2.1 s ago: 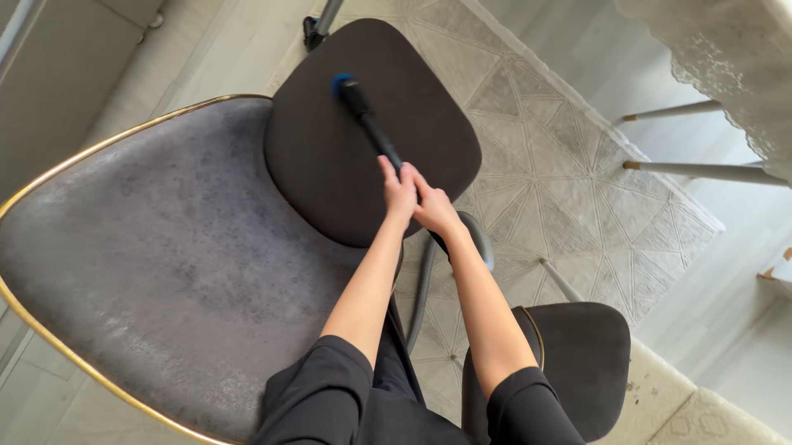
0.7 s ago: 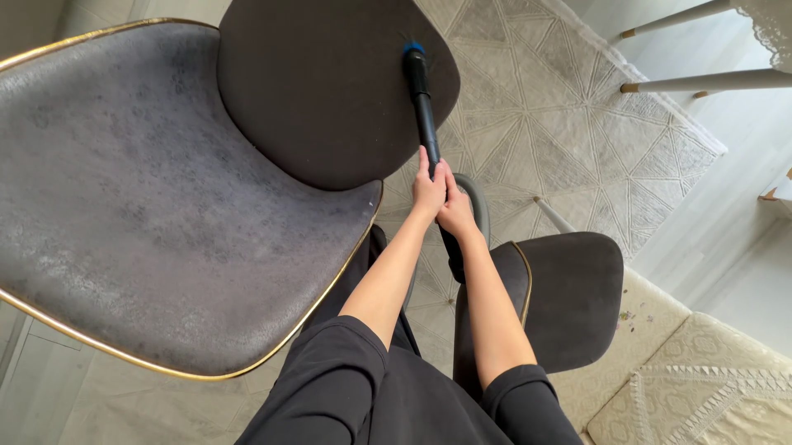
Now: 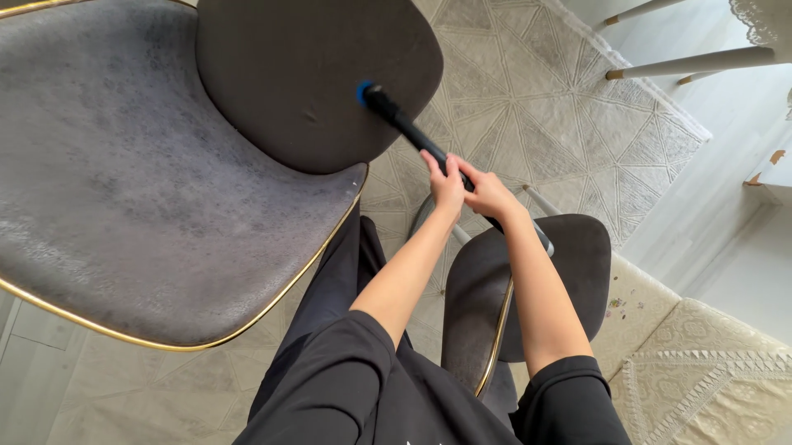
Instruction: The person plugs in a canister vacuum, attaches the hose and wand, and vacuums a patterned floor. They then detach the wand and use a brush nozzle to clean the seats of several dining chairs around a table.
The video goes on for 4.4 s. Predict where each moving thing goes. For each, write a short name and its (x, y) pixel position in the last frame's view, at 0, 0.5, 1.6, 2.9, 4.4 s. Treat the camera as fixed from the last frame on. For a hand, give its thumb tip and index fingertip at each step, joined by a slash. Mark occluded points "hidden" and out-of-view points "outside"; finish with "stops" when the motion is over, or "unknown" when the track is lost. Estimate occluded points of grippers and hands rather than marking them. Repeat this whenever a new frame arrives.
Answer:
black vacuum hose handle with blue brush nozzle: (427, 146) (423, 139) (383, 130) (276, 135) (413, 80)
left hand: (452, 159)/(423, 151) (443, 156)/(418, 144) (401, 147)/(378, 140) (285, 132)/(274, 139) (436, 99)/(409, 80)
right hand: (456, 192)/(450, 159) (444, 192)/(442, 156) (402, 186)/(398, 145) (312, 157)/(287, 127) (438, 153)/(436, 95)

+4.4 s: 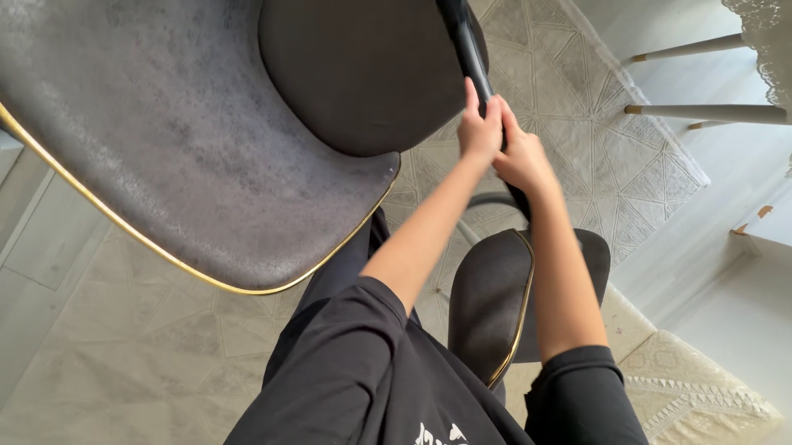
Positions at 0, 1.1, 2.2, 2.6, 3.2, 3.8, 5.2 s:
black vacuum hose handle with blue brush nozzle: (478, 82) (435, 68) (422, 186) (434, 122) outside outside outside
gray upholstered dining chair with gold trim: (272, 99) (272, 99) (272, 99) (272, 99) (272, 99) (322, 76) outside
left hand: (494, 102)/(469, 80) (441, 92)/(427, 74) (427, 185)/(407, 177) (439, 143)/(418, 109) (209, 35)/outside outside outside
right hand: (492, 151)/(499, 99) (423, 120)/(442, 91) (434, 231)/(437, 195) (416, 190)/(443, 145) (192, 78)/outside (312, 13)/outside outside

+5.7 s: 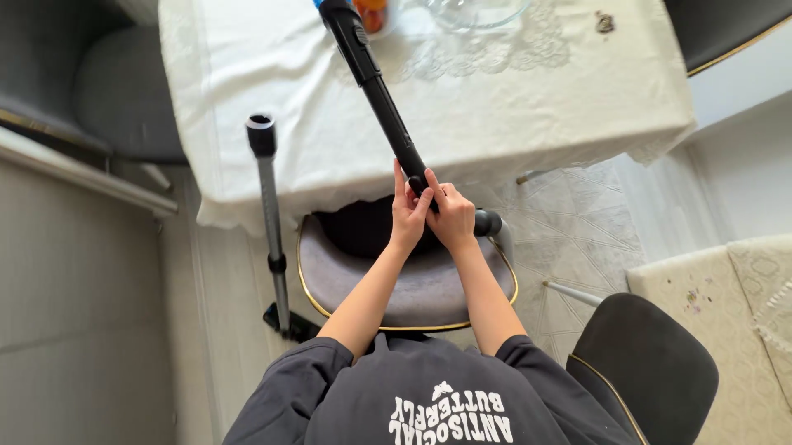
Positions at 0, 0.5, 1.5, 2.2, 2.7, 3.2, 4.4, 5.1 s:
black vacuum hose handle with blue brush nozzle: (403, 146) (515, 157) outside outside outside (55, 20) (181, 68) (86, 69)
gray upholstered dining chair with gold trim: (402, 262) (406, 237) stops
left hand: (429, 193)/(394, 164) (522, 210)/(494, 164) outside outside outside (74, 33)/(65, 27) (196, 84)/(194, 79) (101, 79)/(95, 84)
right hand: (421, 198)/(425, 169) (507, 225)/(535, 187) outside outside outside (48, 49)/(55, 24) (164, 89)/(177, 73) (74, 74)/(77, 59)

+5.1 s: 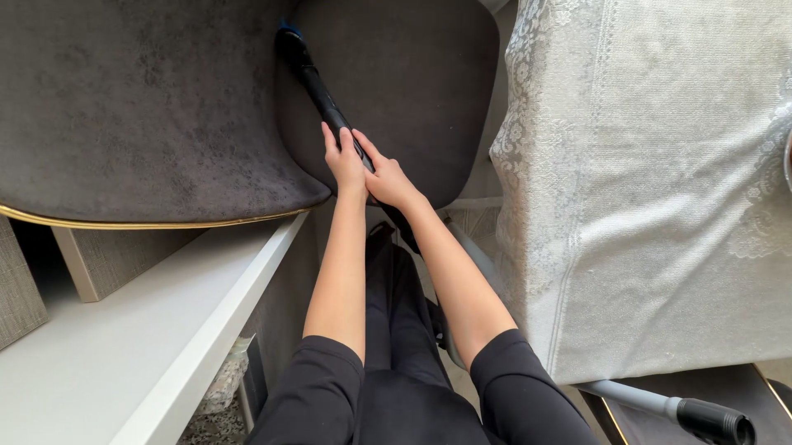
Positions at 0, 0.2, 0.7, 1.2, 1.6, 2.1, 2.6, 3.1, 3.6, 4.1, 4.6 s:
black vacuum hose handle with blue brush nozzle: (339, 126) (352, 118) (452, 123) (317, 96) (318, 113) (319, 169) (350, 228) (372, 133) (352, 97) (341, 90) (353, 108)
left hand: (346, 127)/(325, 119) (362, 109)/(334, 102) (459, 136)/(449, 110) (327, 100)/(309, 91) (325, 113)/(310, 110) (321, 168)/(309, 166) (357, 225)/(340, 221) (337, 118)/(327, 105) (317, 60)/(284, 24) (305, 75)/(301, 57) (301, 85)/(287, 56)
right hand: (352, 167)/(347, 131) (364, 145)/(362, 117) (432, 159)/(455, 142) (323, 144)/(328, 108) (328, 157)/(330, 117) (334, 215)/(331, 175) (372, 276)/(368, 235) (387, 185)/(394, 147) (375, 139)/(374, 118) (362, 122)/(363, 109) (371, 147)/(373, 123)

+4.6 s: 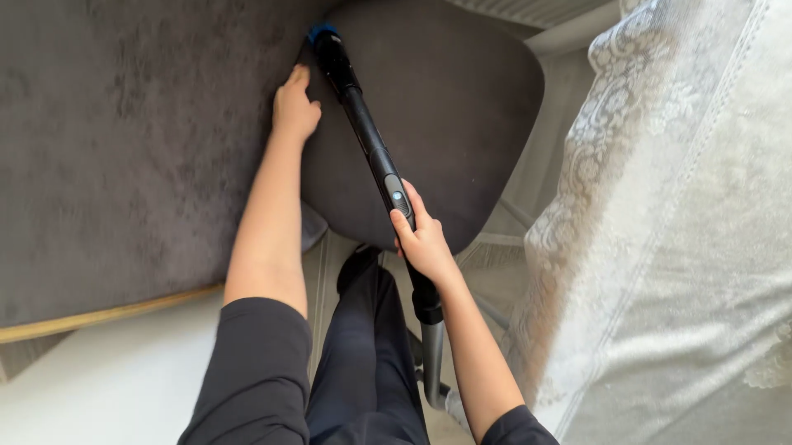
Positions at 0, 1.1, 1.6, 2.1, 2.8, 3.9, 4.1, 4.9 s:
black vacuum hose handle with blue brush nozzle: (381, 163) (377, 228) (477, 216) (416, 255) (471, 309) (468, 335) (458, 343) (460, 339)
left hand: (317, 106)/(307, 69) (321, 168)/(325, 162) (509, 250)/(468, 199) (431, 276)/(406, 241) (484, 306)/(473, 274) (475, 342)/(464, 306) (463, 346)/(453, 313) (470, 341)/(456, 304)
right hand: (395, 214)/(400, 182) (398, 261)/(404, 236) (472, 272)/(481, 258) (409, 311)/(424, 281) (461, 354)/(473, 337) (456, 384)/(466, 362) (443, 394)/(455, 372) (449, 391)/(460, 368)

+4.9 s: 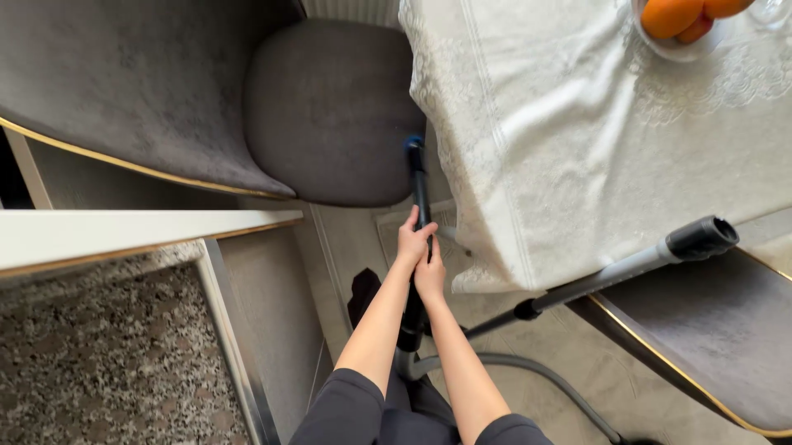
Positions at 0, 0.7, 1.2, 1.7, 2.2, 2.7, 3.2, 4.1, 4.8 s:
black vacuum hose handle with blue brush nozzle: (423, 216) (330, 164) (395, 135) (354, 153) (453, 140) outside outside outside outside
left hand: (439, 222)/(417, 203) (344, 161)/(318, 159) (412, 145)/(390, 131) (367, 150)/(343, 145) (470, 169)/(419, 129) outside outside outside outside
right hand: (423, 245)/(430, 233) (339, 188)/(340, 168) (399, 163)/(406, 152) (361, 176)/(365, 156) (474, 225)/(479, 174) outside outside outside outside

